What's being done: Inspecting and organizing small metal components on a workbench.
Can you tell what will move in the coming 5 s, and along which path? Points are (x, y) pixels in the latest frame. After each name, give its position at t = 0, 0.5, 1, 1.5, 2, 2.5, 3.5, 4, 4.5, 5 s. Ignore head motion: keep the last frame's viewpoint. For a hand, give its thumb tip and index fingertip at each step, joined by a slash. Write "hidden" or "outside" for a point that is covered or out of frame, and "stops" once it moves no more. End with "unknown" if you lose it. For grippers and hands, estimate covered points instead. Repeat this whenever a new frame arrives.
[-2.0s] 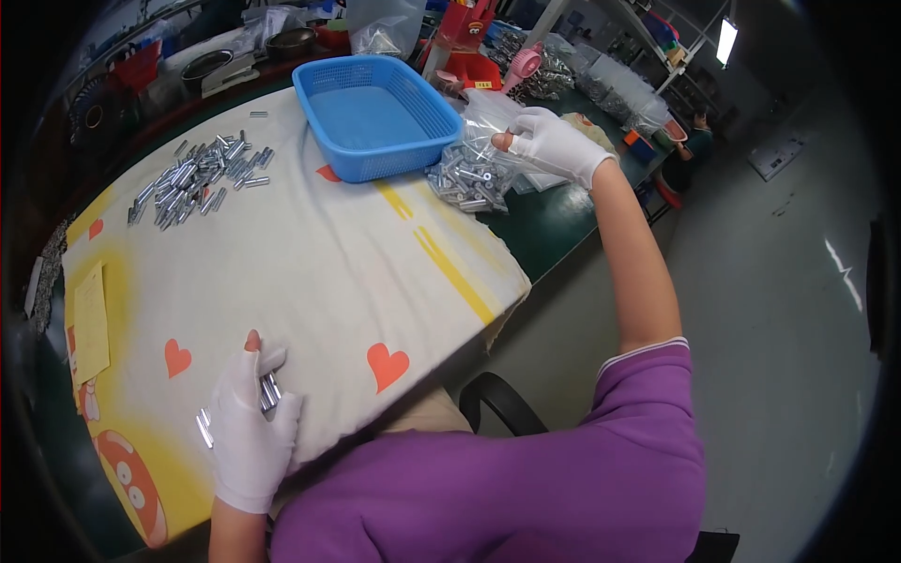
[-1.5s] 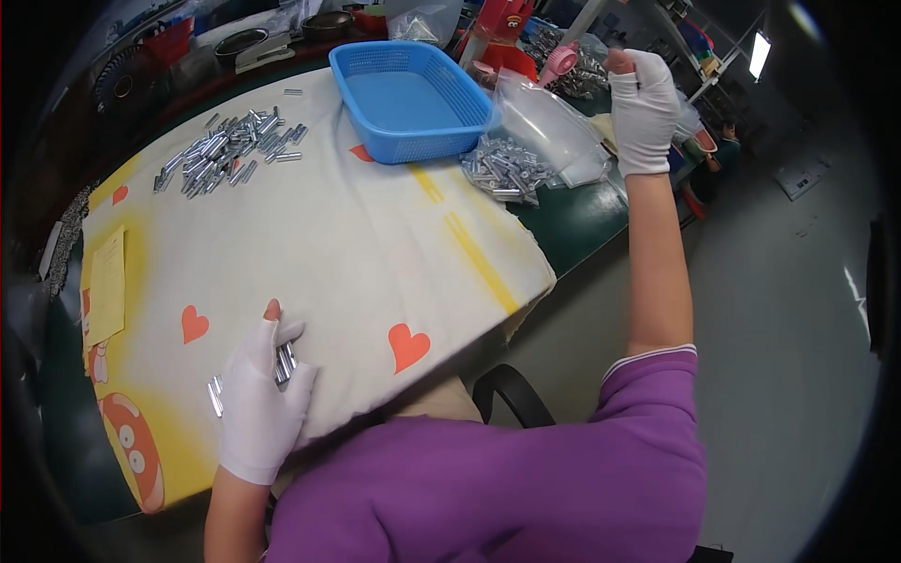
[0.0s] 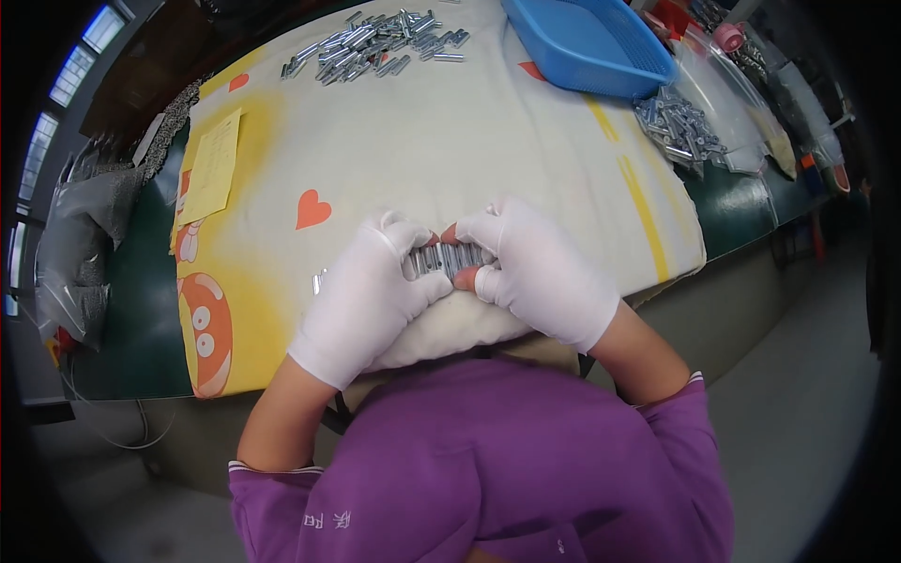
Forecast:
bunch of small metal cylinders: (448, 259) (460, 275) (455, 280) (542, 234) (620, 192) (628, 182) hidden hidden hidden hidden
left hand: (434, 287)/(424, 245) (439, 298)/(430, 261) (437, 294)/(404, 205) (421, 289)/(399, 206) (419, 289)/(408, 214) (416, 287)/(411, 213) (419, 284)/(413, 215) stops
right hand: (469, 274)/(454, 242) (463, 294)/(457, 259) (464, 308)/(422, 259) (469, 284)/(464, 269) (631, 162)/(605, 169) (645, 164)/(629, 161) (731, 90)/(720, 83) (719, 113)/(707, 115) (701, 74)/(708, 71) (713, 65)/(723, 67)

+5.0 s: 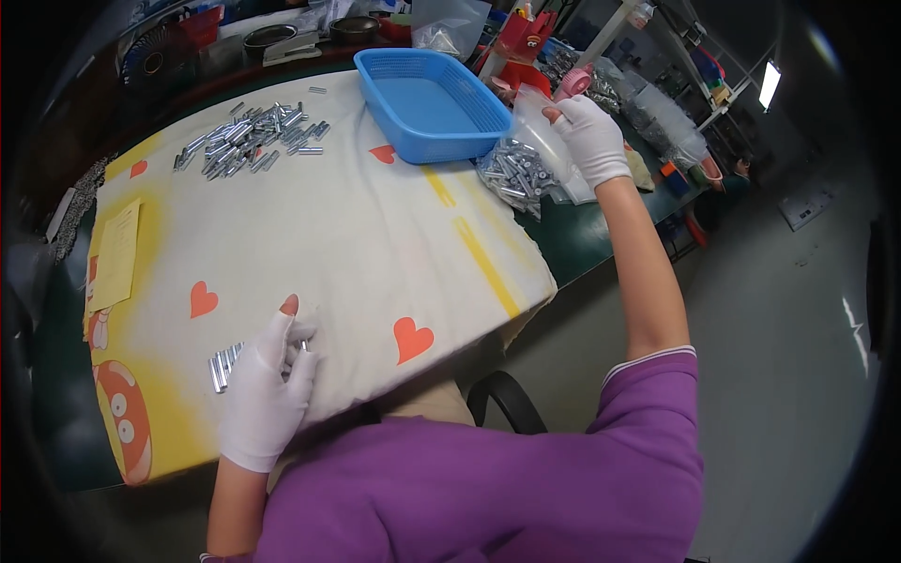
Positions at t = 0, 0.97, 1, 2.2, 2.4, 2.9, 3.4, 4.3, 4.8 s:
bunch of small metal cylinders: (225, 366) (225, 366) (225, 366) (255, 368) (252, 367) (247, 350) (245, 356) (415, 257) (494, 217)
single small metal cylinder: (304, 346) (278, 327) (278, 327) hidden hidden hidden hidden hidden hidden
left hand: (307, 356)/(292, 296) (248, 386)/(233, 359) (245, 382)/(229, 354) (273, 385)/(251, 362) (274, 386)/(250, 352) (268, 372)/(238, 319) (279, 379)/(228, 311) (247, 369)/(216, 309) (246, 368)/(221, 310)
right hand: (546, 114)/(557, 113) (313, 356)/(291, 321) (315, 355)/(295, 315) (288, 381)/(272, 353) (287, 379)/(273, 351) (283, 365)/(271, 341) (281, 371)/(269, 344) (289, 338)/(308, 334) (506, 193)/(482, 213)

